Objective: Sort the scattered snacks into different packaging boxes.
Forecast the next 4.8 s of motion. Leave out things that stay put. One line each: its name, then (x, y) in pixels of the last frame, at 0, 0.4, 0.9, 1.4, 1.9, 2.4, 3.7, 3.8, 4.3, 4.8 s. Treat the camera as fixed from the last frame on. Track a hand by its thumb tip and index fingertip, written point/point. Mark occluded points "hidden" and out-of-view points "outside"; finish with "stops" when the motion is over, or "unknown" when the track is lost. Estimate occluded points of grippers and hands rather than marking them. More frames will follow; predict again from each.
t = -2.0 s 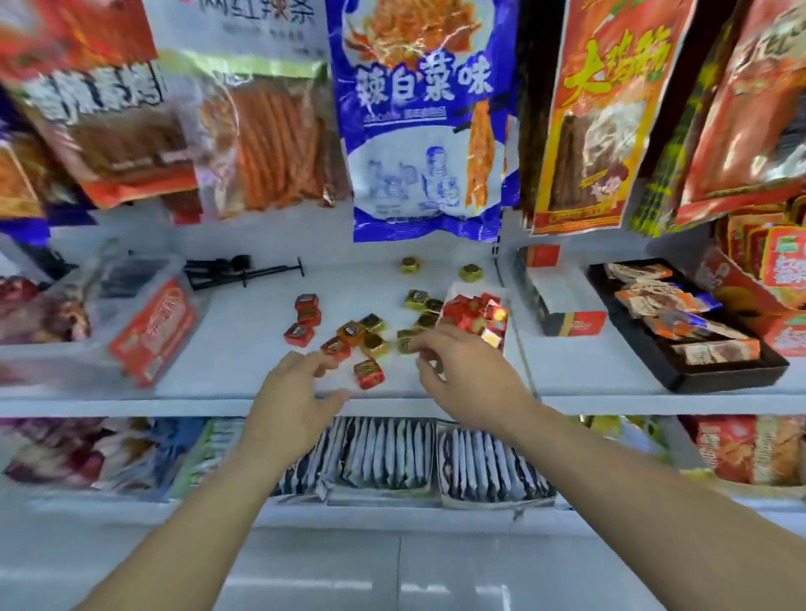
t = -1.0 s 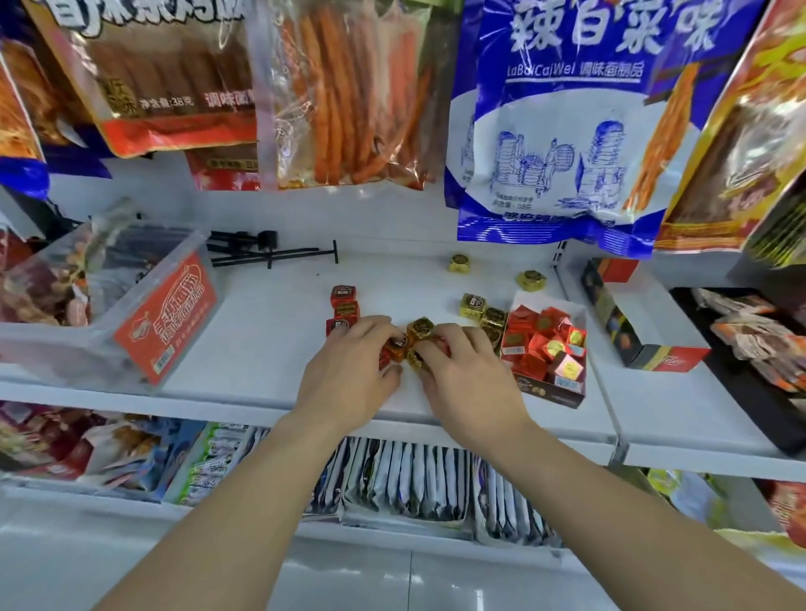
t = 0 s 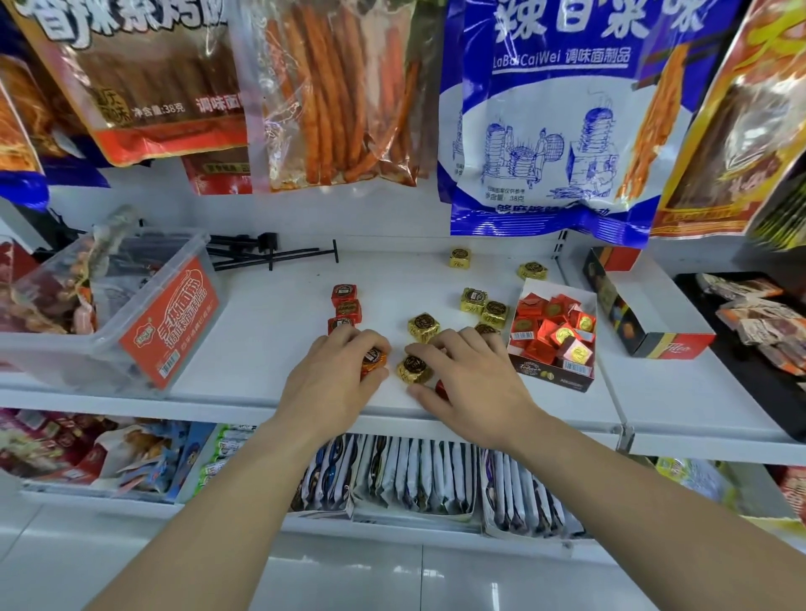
red and orange wrapped chocolates: (371, 359) (365, 365) (376, 351) (616, 318) (604, 285) (674, 291) hidden hidden hidden hidden
gold and red wrapped chocolates: (417, 370) (413, 371) (450, 359) (702, 300) (652, 286) hidden hidden hidden hidden hidden
bunch of red wrapped chocolates: (346, 309) (346, 309) (346, 309) (346, 309) (346, 309) (346, 309) (353, 312) (351, 310) (359, 309) (363, 297)
bunch of gold wrapped chocolates: (485, 312) (485, 312) (485, 312) (485, 312) (485, 312) (485, 312) (472, 327) (466, 329) (458, 315) (482, 305)
left hand: (386, 364)/(389, 346) (379, 370)/(382, 350) (393, 357)/(399, 336) (634, 323)/(638, 299) (627, 285)/(621, 263) (680, 304)/(664, 262) (372, 354)/(376, 349) (373, 352)/(377, 347) (365, 321)/(360, 290) (362, 304)/(359, 277)
right hand: (412, 383)/(416, 349) (404, 382)/(405, 346) (422, 373)/(439, 344) (667, 302)/(687, 289) (621, 304)/(634, 265) (705, 340)/(692, 308) (459, 353)/(457, 335) (448, 347)/(443, 326) (416, 337)/(410, 312) (490, 316)/(483, 288)

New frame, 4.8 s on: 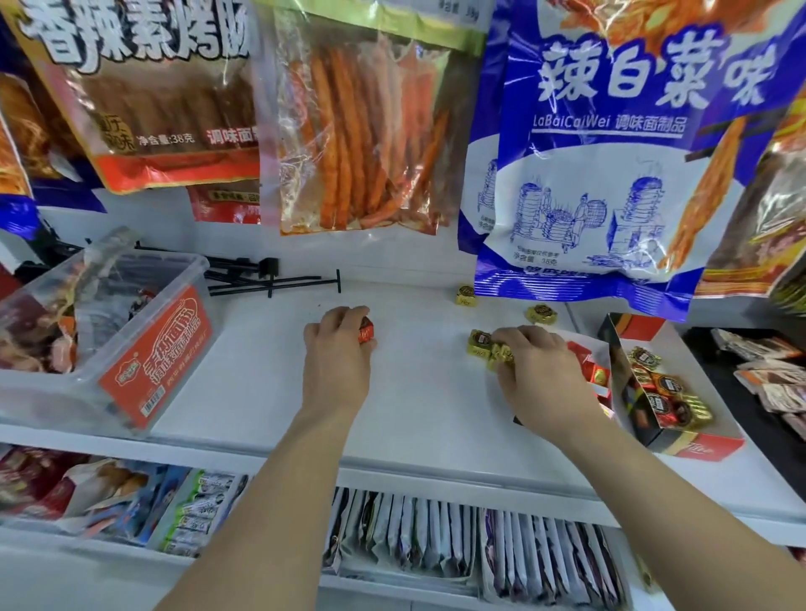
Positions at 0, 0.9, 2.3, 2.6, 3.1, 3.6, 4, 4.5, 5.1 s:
bunch of red wrapped chocolates: (365, 331) (398, 400) (369, 384) (366, 384) (369, 379) (579, 376) (613, 369) (690, 372) hidden
bunch of gold wrapped chocolates: (490, 349) (455, 375) (441, 374) (431, 380) (446, 387) (658, 361) (662, 379) hidden hidden
left hand: (365, 341)/(362, 312) (417, 410)/(414, 367) (392, 384)/(386, 362) (388, 385)/(381, 362) (395, 385)/(391, 362) (615, 390)/(606, 372) (667, 378)/(646, 356) (742, 391)/(707, 328) (536, 409)/(521, 384)
right hand: (500, 363)/(493, 332) (447, 395)/(439, 361) (431, 393)/(427, 354) (416, 393)/(420, 365) (429, 406)/(433, 365) (647, 367)/(663, 341) (718, 343)/(693, 340) (777, 380)/(756, 365) (612, 410)/(597, 388)

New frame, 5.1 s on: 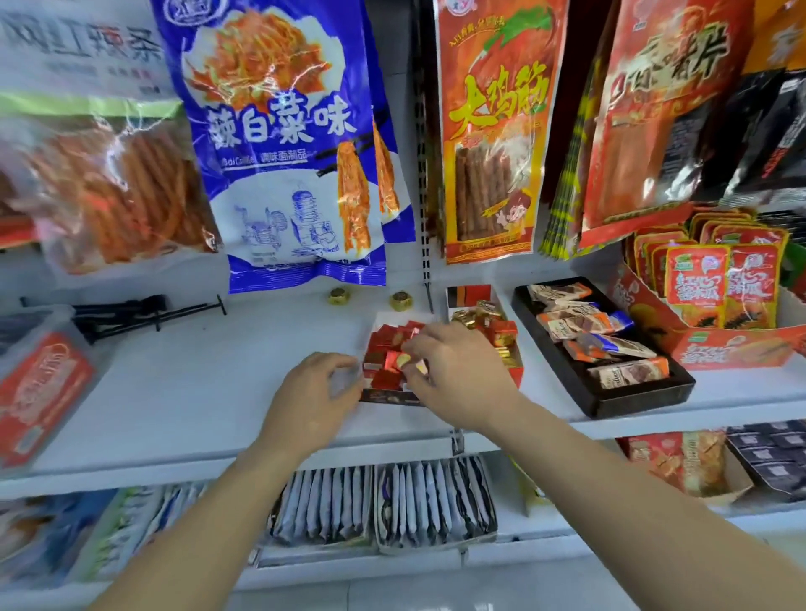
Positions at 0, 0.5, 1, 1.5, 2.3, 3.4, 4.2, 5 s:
gold wrapped chocolate: (338, 296) (338, 293) (331, 348) (330, 350) (337, 337) hidden hidden hidden
small brown box of red cube candies: (393, 360) (393, 360) (393, 360) (393, 360) (393, 360) (401, 359) (352, 396) (357, 396)
left hand: (363, 378)/(357, 361) (354, 321)/(342, 288) (327, 359)/(333, 334) (330, 356)/(331, 333) (342, 341)/(341, 326) (390, 377)/(392, 356) (328, 421)/(335, 407) (343, 407)/(340, 380)
right hand: (408, 365)/(408, 350) (370, 359)/(384, 330) (370, 317)/(383, 294) (362, 319)/(375, 310) (391, 311)/(386, 284) (459, 382)/(452, 362) (395, 425)/(375, 407) (360, 393)/(364, 381)

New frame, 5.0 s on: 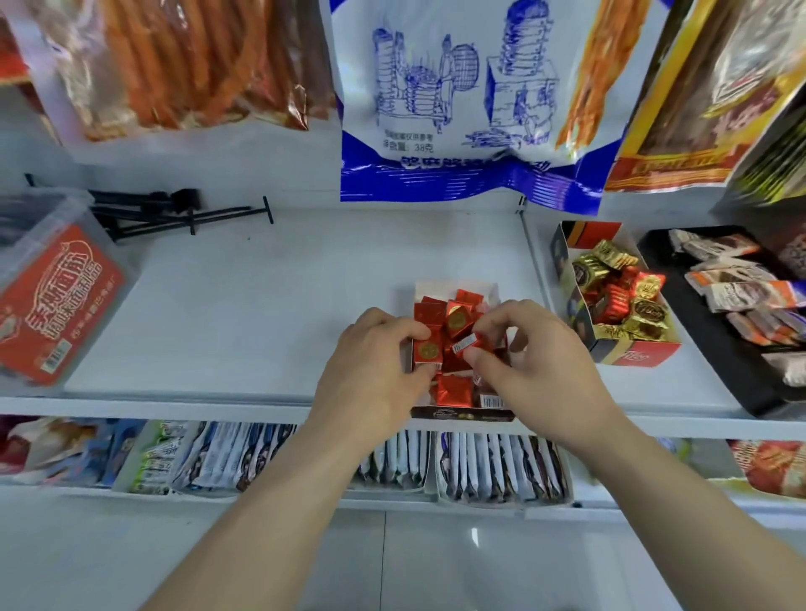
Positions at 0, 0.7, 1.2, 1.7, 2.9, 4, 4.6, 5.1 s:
red cube candy with gold seal: (467, 344) (458, 331) (443, 332) (442, 345) (443, 348) (507, 359) (502, 356) (496, 355)
red cube candy with gold seal: (453, 391) (453, 391) (453, 391) (453, 391) (453, 391) (453, 391) (455, 386) (435, 366)
left hand: (437, 363)/(432, 328) (456, 356)/(462, 298) (439, 354)/(435, 306) (423, 356)/(424, 307) (420, 343)/(424, 322) (441, 346)/(441, 327) (465, 395)/(463, 361) (446, 375)/(453, 341)
right hand: (466, 350)/(475, 338) (471, 327)/(472, 314) (450, 351)/(443, 307) (439, 358)/(439, 317) (441, 368)/(437, 320) (496, 378)/(495, 332) (490, 372)/(493, 326) (483, 376)/(487, 329)

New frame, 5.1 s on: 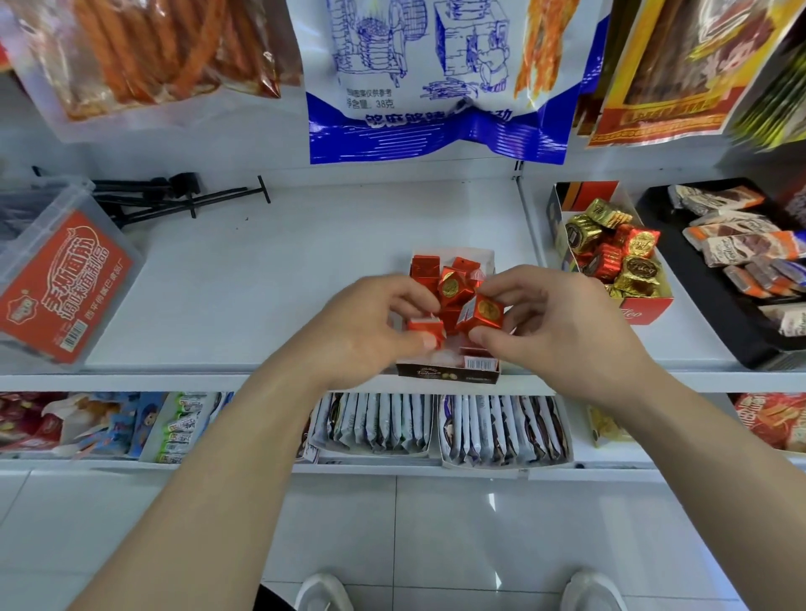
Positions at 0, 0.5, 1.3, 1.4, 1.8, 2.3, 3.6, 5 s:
red cube candy with gold seal: (481, 315) (421, 347) (413, 350) stops
red cube candy with gold seal: (426, 330) (375, 318) (380, 321) (378, 319) (396, 292) (406, 282) (415, 284) (427, 294)
left hand: (435, 338)/(442, 306) (385, 320)/(381, 292) (391, 326)/(387, 295) (388, 325)/(384, 296) (405, 303)/(392, 265) (411, 288)/(409, 269) (411, 294)/(426, 254) (439, 303)/(436, 283)
right hand: (471, 337)/(474, 292) (410, 345)/(406, 325) (417, 337)/(410, 331) (415, 334)/(407, 330) (452, 283)/(435, 267) (458, 284)/(439, 268) (459, 283)/(449, 245) (446, 283)/(441, 269)

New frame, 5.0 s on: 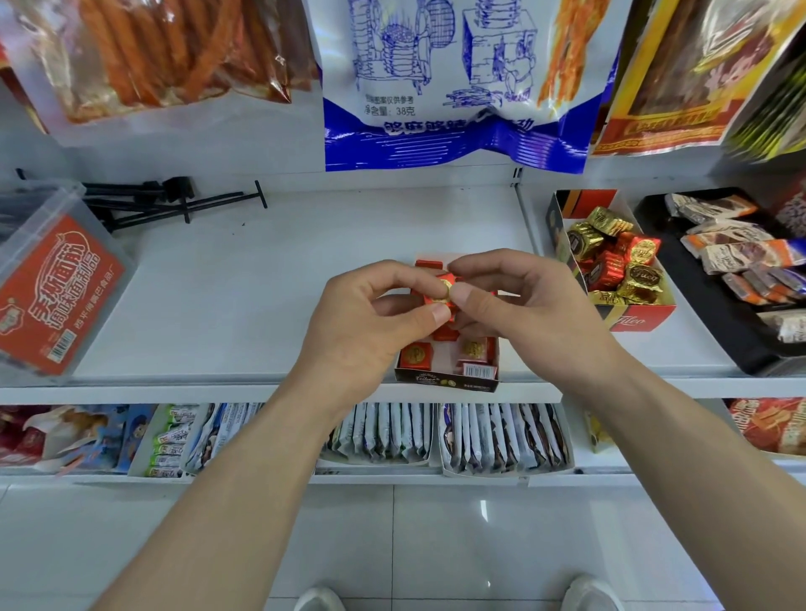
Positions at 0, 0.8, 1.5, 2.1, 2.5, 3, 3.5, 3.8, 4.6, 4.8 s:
red cube candy with gold seal: (437, 302) (413, 294) (416, 310) (415, 321) (418, 327) (413, 325) (410, 326) (411, 325) (418, 329) (418, 329)
red cube candy with gold seal: (450, 286) (460, 298) (449, 296) (477, 312) (480, 302) hidden hidden hidden hidden hidden
left hand: (448, 312)/(445, 291) (422, 316)/(412, 282) (415, 329)/(418, 293) (411, 316)/(425, 303) (414, 322)/(426, 315) (409, 323)/(419, 312) (409, 320)/(415, 311) (407, 323)/(414, 313) (412, 320)/(419, 311) (409, 307)/(413, 298)
right hand: (456, 291)/(449, 276) (483, 285)/(459, 284) (454, 316)/(430, 308) (451, 318)/(438, 311) (452, 305)/(449, 296) (441, 310)/(431, 304) (432, 310)/(428, 304) (433, 309)/(433, 302) (449, 283)/(439, 272) (448, 268)/(435, 254)

